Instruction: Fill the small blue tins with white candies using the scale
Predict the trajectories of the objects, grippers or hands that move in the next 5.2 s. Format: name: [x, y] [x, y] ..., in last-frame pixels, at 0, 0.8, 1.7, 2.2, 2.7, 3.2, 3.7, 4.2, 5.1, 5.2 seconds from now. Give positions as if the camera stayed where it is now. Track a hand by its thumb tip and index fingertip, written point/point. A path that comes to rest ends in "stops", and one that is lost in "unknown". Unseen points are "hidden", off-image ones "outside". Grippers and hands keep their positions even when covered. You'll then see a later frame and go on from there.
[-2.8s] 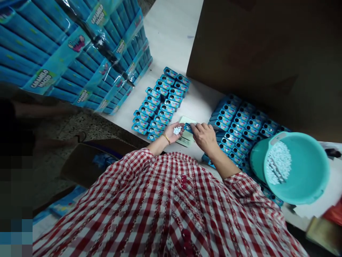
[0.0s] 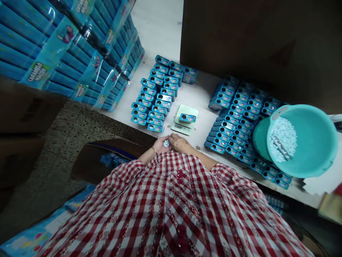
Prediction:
handful of white candies: [166, 143] [171, 130] [169, 141] [173, 127] [170, 138] [171, 141] [169, 139] [169, 143] hidden hidden
left hand: [170, 136]/[175, 134] [173, 124]/[178, 121] [171, 133]/[176, 133] [175, 120]/[181, 117] [172, 129]/[180, 126] [174, 133]/[179, 133] [171, 131]/[177, 130] [172, 134]/[181, 132] unknown
right hand: [172, 143]/[169, 141] [184, 118]/[182, 118] [172, 142]/[169, 140] [182, 121]/[178, 121] [173, 140]/[169, 137] [179, 135]/[176, 133] [185, 120]/[181, 118] [172, 145]/[168, 143] [170, 140]/[167, 140] [171, 139]/[168, 139]

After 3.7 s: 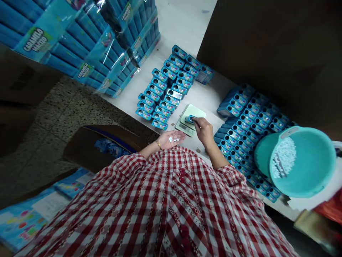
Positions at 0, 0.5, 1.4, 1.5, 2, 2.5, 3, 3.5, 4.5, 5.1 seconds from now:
right hand: [193, 123]/[189, 120] [175, 145]/[171, 142] [174, 141]/[170, 140] [175, 140]/[171, 139] [193, 122]/[190, 118] [206, 141]/[202, 139] [242, 149]/[239, 145] [265, 146]/[266, 153] [183, 147]/[179, 145] [194, 121]/[191, 117]

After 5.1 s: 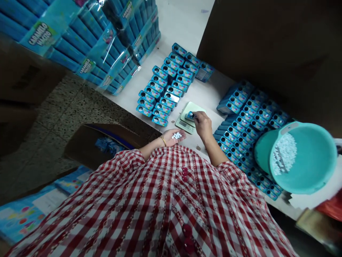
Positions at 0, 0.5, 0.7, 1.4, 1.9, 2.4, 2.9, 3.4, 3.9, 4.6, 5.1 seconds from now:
small blue tin: [192, 116] [192, 116] [192, 116] [192, 116] [192, 116] [192, 116] [192, 116] [195, 117] [193, 117] [203, 77] [203, 77]
small blue tin: hidden hidden hidden hidden hidden hidden [227, 106] [227, 106] [227, 106] [227, 101] [202, 113]
handful of white candies: [177, 136] [169, 137] [169, 137] [176, 137] [181, 129] [179, 126] [175, 136] [168, 135] [167, 132] [169, 131] [171, 132]
left hand: [179, 130]/[183, 132] [171, 134]/[175, 131] [173, 134]/[176, 131] [181, 132]/[184, 129] [186, 127]/[190, 123] [184, 123]/[187, 119] [182, 134]/[183, 131] [173, 132]/[175, 128] [172, 129]/[174, 126] [175, 128]/[176, 125] [177, 129]/[180, 126]
right hand: [194, 118]/[190, 114] [212, 126]/[211, 124] [211, 126]/[210, 124] [182, 135]/[179, 128] [188, 126]/[185, 125] [192, 122]/[188, 120] [195, 128]/[191, 128] [197, 121]/[197, 114] [195, 122]/[195, 113] [222, 99]/[222, 96] [204, 117]/[201, 116]

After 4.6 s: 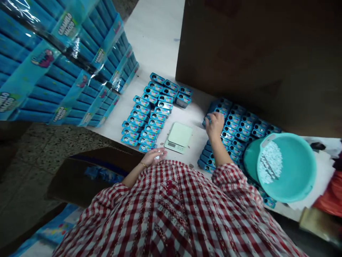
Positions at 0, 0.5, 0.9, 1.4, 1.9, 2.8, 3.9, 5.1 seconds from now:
small blue tin: [208, 121] [186, 136] [181, 142] [181, 142] [181, 142] [181, 142] [180, 140] [182, 114]
handful of white candies: [158, 157] [160, 159] [158, 162] [160, 166] [164, 161] [162, 165] [163, 159] [157, 160]
left hand: [163, 152]/[164, 149] [165, 154]/[167, 151] [160, 151]/[166, 152] [163, 157]/[169, 157] [166, 153]/[172, 154] [163, 153]/[171, 153] [163, 153]/[168, 152] [160, 156]/[161, 153]
right hand: [204, 117]/[204, 114] [190, 138]/[188, 136] [165, 160]/[161, 157] [166, 166]/[162, 163] [181, 146]/[177, 144] [164, 166]/[160, 164] [183, 141]/[178, 140] [184, 117]/[184, 112]

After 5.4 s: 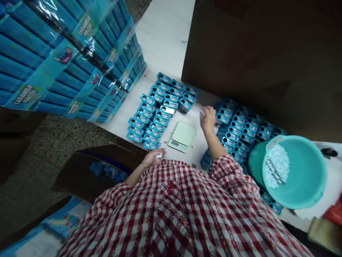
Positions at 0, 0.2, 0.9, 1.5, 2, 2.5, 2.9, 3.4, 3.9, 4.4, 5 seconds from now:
small blue tin: [220, 119] [217, 119] [186, 138] stops
handful of white candies: hidden hidden hidden hidden hidden hidden hidden hidden hidden [177, 162] [165, 157]
left hand: [163, 152]/[164, 149] [165, 152]/[166, 149] [163, 152]/[166, 149] [163, 156]/[167, 150] [181, 139]/[185, 139] [181, 137]/[184, 137] [181, 137]/[186, 137] [182, 137]/[187, 134] [188, 152]/[188, 153] [185, 153]/[186, 158] [168, 150]/[170, 153]
right hand: [202, 113]/[201, 108] [218, 119]/[217, 120] [198, 142]/[197, 137] [192, 148]/[192, 143] [191, 154]/[187, 151] [202, 158]/[199, 156] [265, 165]/[263, 161] [257, 170]/[256, 166] unknown

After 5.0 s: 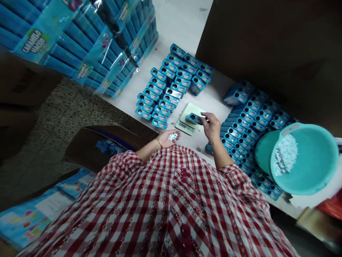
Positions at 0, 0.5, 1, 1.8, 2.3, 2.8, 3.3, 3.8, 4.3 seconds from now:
small blue tin: [196, 119] [195, 117] [195, 93] stops
small blue tin: [232, 99] [232, 99] [232, 99] [228, 103] [210, 128] [210, 128] [208, 128] [209, 127] [206, 126]
pale green digital scale: [190, 119] [190, 119] [191, 120] [203, 129] stops
handful of white candies: [173, 136] hidden hidden [189, 130] [184, 139] [182, 149] [180, 134] [186, 146] [185, 129]
left hand: [176, 130]/[179, 133] [180, 126]/[180, 125] [183, 119]/[184, 116] [193, 125]/[195, 125] [187, 133]/[192, 135] [187, 142]/[191, 143] [179, 127]/[184, 127] [188, 139]/[192, 140] [186, 122]/[190, 122]
right hand: [200, 118]/[198, 113] [197, 120]/[198, 114] [206, 96]/[205, 91] [233, 106]/[228, 105] [199, 138]/[197, 132] [189, 150]/[186, 148] [210, 133]/[212, 122] [191, 149]/[187, 146] [208, 132]/[208, 124]

